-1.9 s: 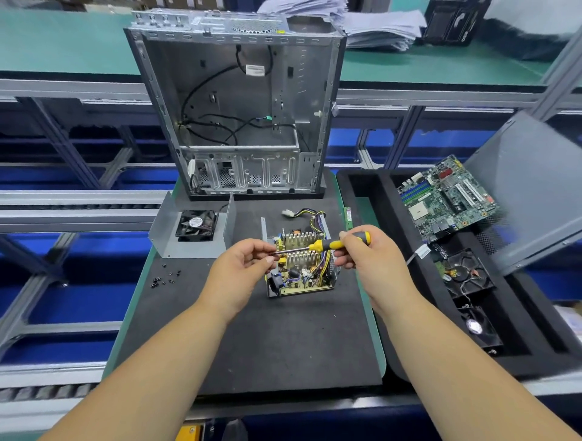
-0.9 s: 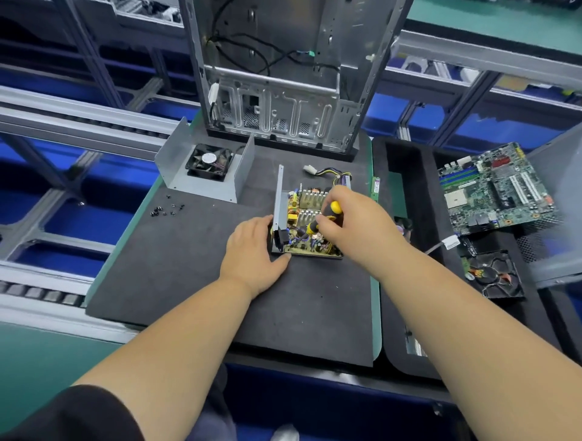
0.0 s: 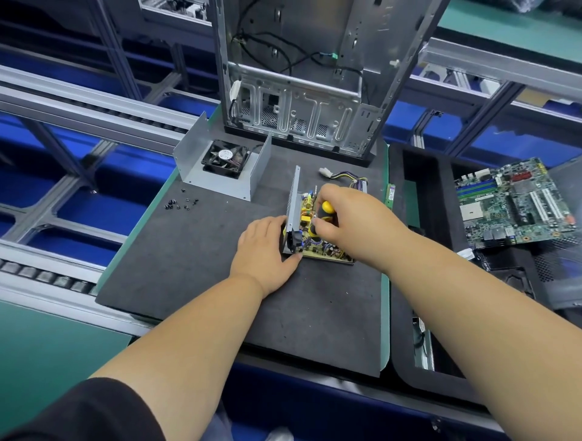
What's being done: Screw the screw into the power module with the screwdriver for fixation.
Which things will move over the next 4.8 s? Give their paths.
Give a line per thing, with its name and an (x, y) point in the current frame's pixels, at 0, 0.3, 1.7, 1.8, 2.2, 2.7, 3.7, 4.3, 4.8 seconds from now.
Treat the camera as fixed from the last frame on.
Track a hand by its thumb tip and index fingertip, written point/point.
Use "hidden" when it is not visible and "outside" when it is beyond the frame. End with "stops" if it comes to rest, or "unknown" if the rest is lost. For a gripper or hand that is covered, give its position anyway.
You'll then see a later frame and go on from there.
right hand: (314, 217)/(323, 211) (308, 218)/(317, 210) (315, 200)/(337, 214) (312, 198)/(335, 215) (304, 211)/(326, 210) (308, 205)/(320, 200) (310, 194)/(335, 215) (308, 195)/(331, 214) (312, 216)/(321, 205)

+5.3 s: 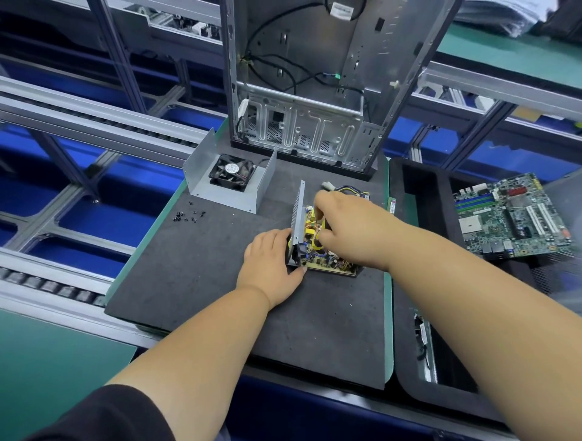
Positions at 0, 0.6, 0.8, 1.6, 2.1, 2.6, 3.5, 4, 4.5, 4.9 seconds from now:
yellow and black screwdriver: (321, 229) (322, 229) (321, 229) (317, 230) (318, 229) (320, 225) (321, 225) (320, 230) (310, 230) (362, 243)
left hand: (303, 263)/(291, 230) (303, 263)/(290, 229) (303, 263)/(290, 229) (303, 262)/(289, 229) (302, 261)/(292, 234) (302, 263)/(292, 232) (302, 264)/(290, 230) (303, 264)/(291, 230) (302, 263)/(291, 234) (291, 266)/(291, 231)
right hand: (320, 225)/(322, 217) (322, 224)/(329, 216) (315, 217)/(331, 218) (315, 214)/(326, 210) (309, 214)/(330, 222) (311, 219)/(320, 212) (316, 223)/(328, 219) (324, 227)/(329, 221) (316, 228)/(318, 222) (363, 235)/(374, 236)

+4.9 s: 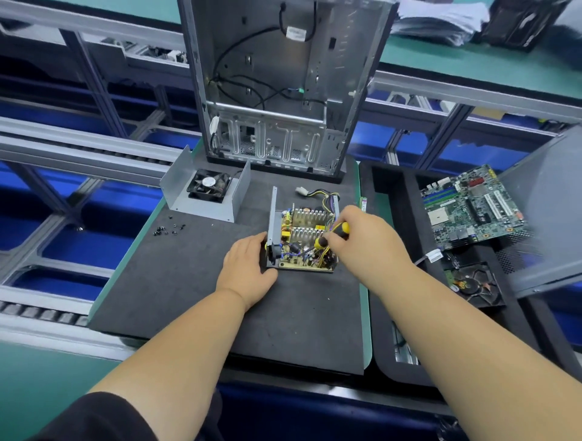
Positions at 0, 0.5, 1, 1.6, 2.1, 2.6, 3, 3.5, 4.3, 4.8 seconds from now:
yellow and black screwdriver: (327, 237) (358, 205) (355, 215) (339, 222) (382, 224) (346, 215) (346, 190) (350, 198) (358, 225) (338, 221)
open power supply module with cables: (304, 236) (303, 236) (303, 236) (297, 240) (312, 243) (310, 240) (324, 244) (325, 246) (324, 243) (306, 240)
left hand: (270, 268)/(267, 235) (243, 242)/(245, 221) (260, 205)/(271, 175) (274, 212)/(272, 199) (317, 205)/(303, 184) (341, 249)/(310, 192) (326, 265)/(331, 188) (321, 265)/(315, 176) (295, 233)/(267, 205) (275, 207)/(275, 192)
right hand: (327, 229)/(338, 229) (367, 225)/(361, 216) (342, 227)/(343, 227) (334, 234)/(341, 238) (376, 242)/(377, 237) (351, 231)/(342, 221) (356, 198)/(341, 182) (359, 205)/(364, 208) (369, 238)/(375, 233) (324, 250)/(346, 245)

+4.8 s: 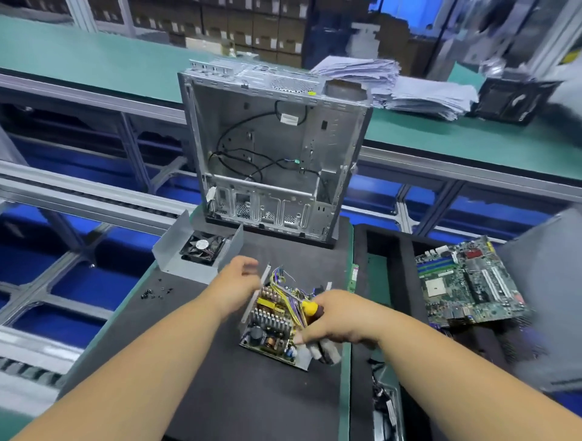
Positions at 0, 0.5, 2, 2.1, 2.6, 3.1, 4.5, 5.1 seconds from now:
yellow and black screwdriver: (310, 308) (239, 252) (243, 244) (237, 246) (233, 258) (239, 254) (218, 258) (229, 269)
small black screw: hidden hidden hidden hidden hidden (144, 275) (187, 250) (204, 258)
left hand: (256, 281)/(258, 264) (245, 252)/(244, 269) (149, 267)/(154, 263) (145, 276)/(150, 274) (159, 275)/(158, 278) (139, 271)/(143, 273) (180, 247)/(184, 253) (200, 258)/(205, 256)
right hand: (292, 341)/(317, 335) (214, 264)/(219, 276) (240, 258)/(234, 251) (235, 261)/(226, 253) (230, 274)/(221, 265) (239, 273)/(227, 258) (224, 263)/(226, 259) (234, 273)/(237, 270)

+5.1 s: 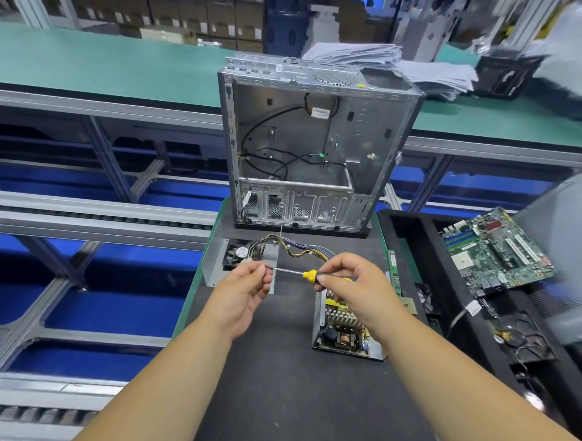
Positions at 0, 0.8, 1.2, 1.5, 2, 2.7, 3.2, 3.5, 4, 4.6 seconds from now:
yellow and black screwdriver: (313, 275) (379, 252) (410, 253) (423, 258) (431, 258) (432, 263) (432, 261) (427, 266) (405, 277) (400, 280)
open power supply module with cables: (348, 323) (348, 323) (348, 317) (347, 319) (355, 324) (355, 330) (354, 331) stops
small black screw: (268, 266) (326, 262) (366, 261) (380, 266) (390, 263) (392, 269) (396, 270) (393, 279) (386, 297) hidden
left hand: (264, 268)/(269, 264) (320, 268)/(326, 263) (336, 280)/(313, 264) (334, 286)/(323, 295) (352, 289)/(328, 297) (378, 284)/(377, 277) (387, 289)/(378, 284) (380, 282)/(369, 286) (379, 287)/(369, 289) (377, 287)/(368, 291)
right hand: (320, 278)/(322, 275) (392, 246)/(392, 249) (427, 245)/(423, 251) (439, 250)/(434, 256) (446, 252)/(444, 257) (443, 256)/(447, 261) (444, 254)/(449, 258) (435, 260)/(442, 262) (402, 273)/(413, 275) (395, 277)/(407, 276)

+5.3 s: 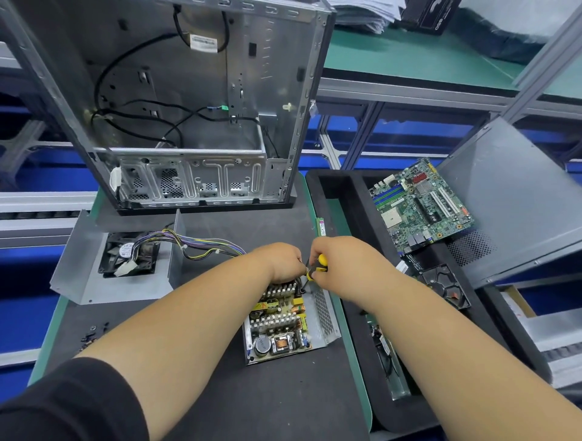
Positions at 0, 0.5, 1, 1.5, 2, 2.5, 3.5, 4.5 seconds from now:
right hand: (314, 267)/(313, 261) (303, 249)/(316, 244) (314, 243)/(322, 246) (315, 254)/(323, 250) (307, 252)/(322, 245) (308, 236)/(330, 252) (306, 255)/(317, 248) (308, 259)/(320, 251)

